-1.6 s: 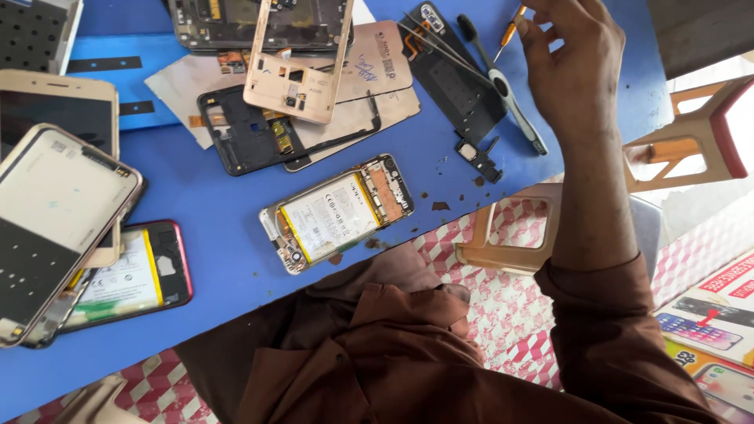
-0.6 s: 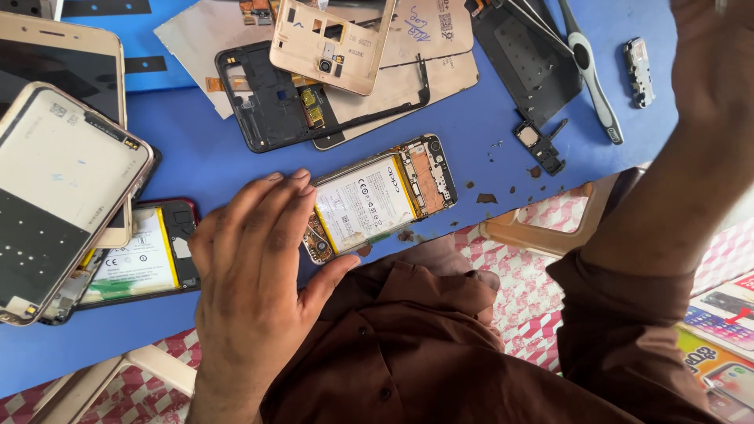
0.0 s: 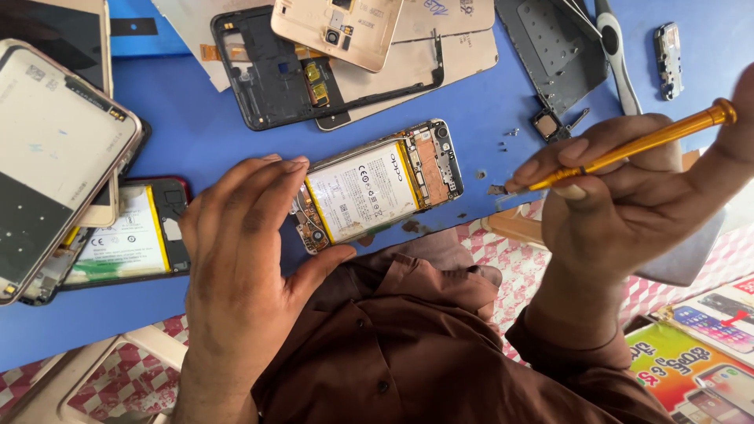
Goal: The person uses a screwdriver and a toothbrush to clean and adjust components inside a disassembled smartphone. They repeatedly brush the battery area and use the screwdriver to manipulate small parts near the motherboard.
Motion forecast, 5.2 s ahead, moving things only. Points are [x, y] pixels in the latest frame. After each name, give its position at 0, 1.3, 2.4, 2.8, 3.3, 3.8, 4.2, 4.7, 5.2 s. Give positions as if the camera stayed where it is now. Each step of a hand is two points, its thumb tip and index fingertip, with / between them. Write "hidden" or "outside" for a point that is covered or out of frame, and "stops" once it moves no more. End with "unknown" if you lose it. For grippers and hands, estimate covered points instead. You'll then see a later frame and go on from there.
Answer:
orange precision screwdriver: [624, 148] [604, 119] [591, 174] [609, 92] [605, 94] [567, 142] [542, 142] [590, 187] [535, 242]
left hand: [354, 254]/[299, 167] [351, 230]/[327, 169] [354, 229]/[336, 177] [353, 235]/[334, 176] [351, 235]/[329, 169] [348, 250]/[290, 168] [351, 253]/[297, 168] [366, 251]/[319, 171] [359, 259]/[328, 179]
right hand: [585, 168]/[750, 96] [558, 116]/[720, 91] [545, 147]/[702, 183] [561, 92]/[727, 57] [564, 106]/[714, 59] [534, 150]/[649, 106] [506, 151]/[612, 109] [552, 188]/[677, 166] [494, 229]/[611, 244]

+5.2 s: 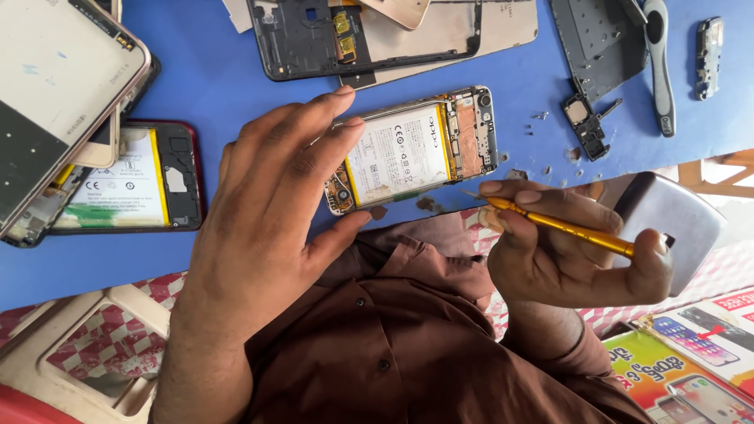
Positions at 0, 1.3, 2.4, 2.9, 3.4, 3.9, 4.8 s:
opened Oppo smartphone with copper shield: [404, 150] [406, 151] [411, 149] [411, 143] [415, 142] [429, 148] [419, 144]
orange precision screwdriver: [563, 225] [564, 198] [559, 195] [566, 194] [585, 192] outside [709, 0]
left hand: [369, 225]/[353, 127] [370, 220]/[357, 130] [372, 220]/[360, 131] [373, 216]/[362, 129] [374, 218]/[364, 131] [370, 209]/[377, 124] [367, 208]/[365, 122]
right hand: [518, 208]/[651, 234] [532, 189]/[656, 186] [529, 179]/[643, 185] [538, 173]/[648, 182] [563, 175]/[679, 181] outside [723, 40]/[746, 14]

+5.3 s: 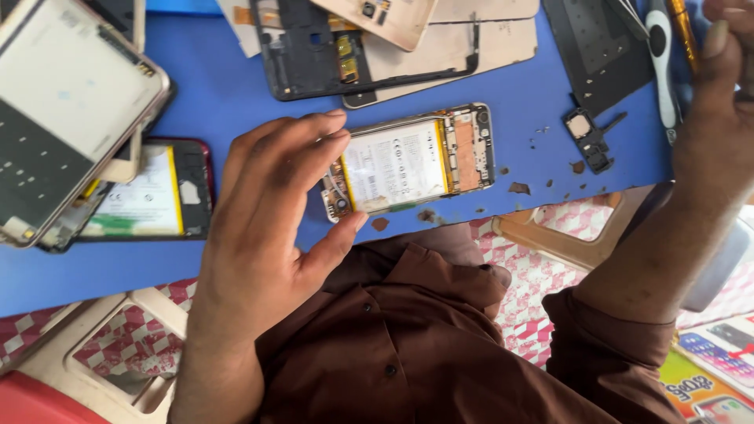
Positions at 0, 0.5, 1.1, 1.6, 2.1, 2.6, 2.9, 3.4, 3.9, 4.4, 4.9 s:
opened Oppo smartphone with copper shield: [404, 163] [438, 155] [439, 156] [423, 163] [401, 161] [403, 166] [396, 166] [409, 164] [408, 167] [410, 171] [408, 173]
grey and white toothbrush: [659, 40] [659, 40] [653, 46] [684, 50] [553, 195] [504, 246] [488, 232] [508, 202] [514, 190] [513, 203] [530, 202]
left hand: [367, 212]/[342, 134] [383, 194]/[368, 134] [389, 191]/[372, 135] [388, 205]/[355, 136] [377, 224]/[353, 140] [378, 230]/[363, 137] [378, 230]/[365, 136] [380, 228]/[373, 139] [377, 226]/[373, 145] [374, 224]/[373, 150] [375, 219]/[374, 153]
right hand: [720, 46]/[716, 22] outside [708, 96]/outside [703, 109]/[714, 77] [549, 204]/[560, 184] [506, 248]/[503, 235] [495, 245]/[492, 229] [505, 236]/[504, 218] [507, 217]/[510, 208] [508, 223]/[513, 214] [520, 214]/[527, 215]

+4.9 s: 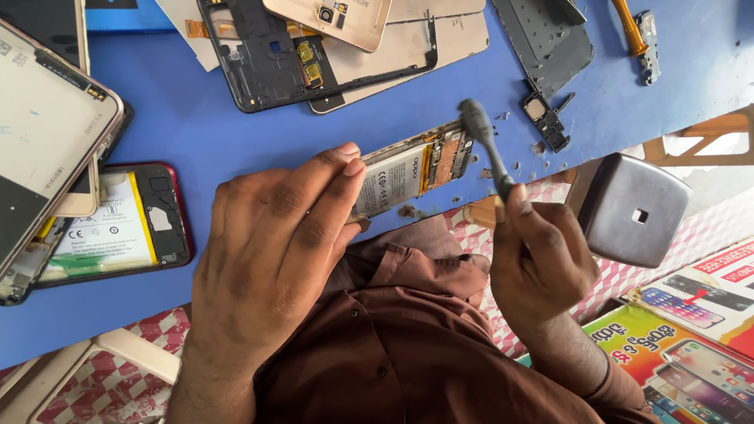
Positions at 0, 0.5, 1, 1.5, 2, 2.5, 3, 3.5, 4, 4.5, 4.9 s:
grey and white toothbrush: [505, 188] [516, 197] [505, 203] [494, 220] [479, 223] [492, 223] [466, 251] [504, 196] [494, 199] [495, 196] [485, 202]
left hand: [360, 228]/[353, 163] [357, 225]/[355, 165] [364, 226]/[360, 161] [373, 228]/[355, 154] [376, 234]/[355, 152] [379, 242]/[353, 146] [377, 242]/[351, 150] [376, 249]/[349, 156] [375, 246]/[348, 151] stops
right hand: [500, 203]/[508, 203] [498, 206]/[515, 201] [500, 214]/[516, 206] [494, 225]/[503, 216] [486, 231]/[492, 219] [488, 239]/[501, 226] [476, 248]/[485, 255] [504, 214]/[516, 203] [498, 220]/[507, 208] [498, 216]/[506, 205] [493, 220]/[501, 205]

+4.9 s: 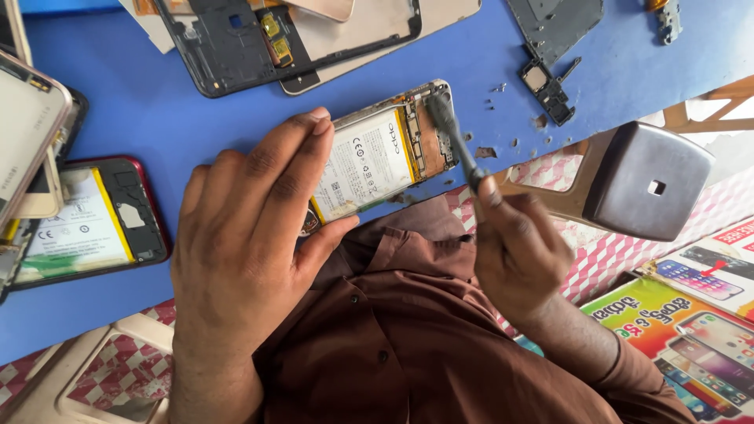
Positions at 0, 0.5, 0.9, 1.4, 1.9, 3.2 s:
opened Oppo smartphone with copper shield: [372, 157] [373, 158] [374, 159] [369, 164] [366, 168] [360, 174]
grey and white toothbrush: [476, 178] [490, 176] [500, 174] [489, 185] stops

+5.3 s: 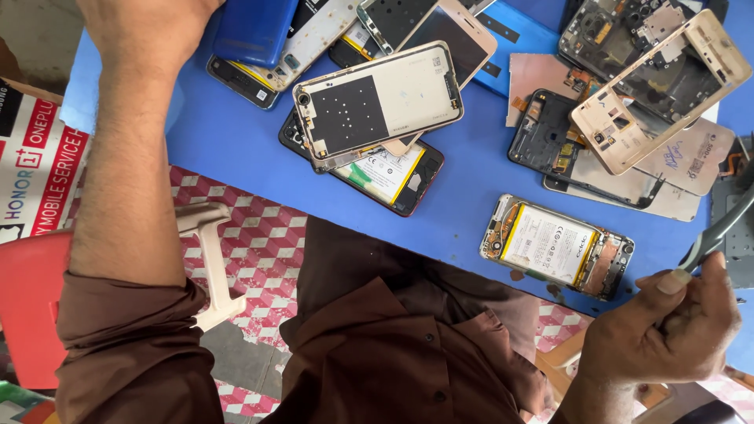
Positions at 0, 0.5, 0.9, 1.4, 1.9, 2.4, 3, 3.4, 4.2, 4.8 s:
opened Oppo smartphone with copper shield: [556, 247] [556, 247] [556, 247] [556, 247] [556, 247] [583, 252] [585, 251] [579, 254] [588, 255] [579, 259]
grey and white toothbrush: [709, 241] [705, 243] [703, 244] [718, 289] [678, 333] [637, 320] [615, 346] [612, 330] [595, 322] [600, 361]
right hand: [679, 285]/[708, 266] [677, 288]/[706, 270] [671, 290]/[701, 272] [701, 299]/[698, 297] [664, 363]/[682, 355] [629, 343]/[641, 342] [607, 368]/[628, 357] [603, 354]/[625, 340] [586, 349]/[603, 336] [591, 373]/[606, 363]

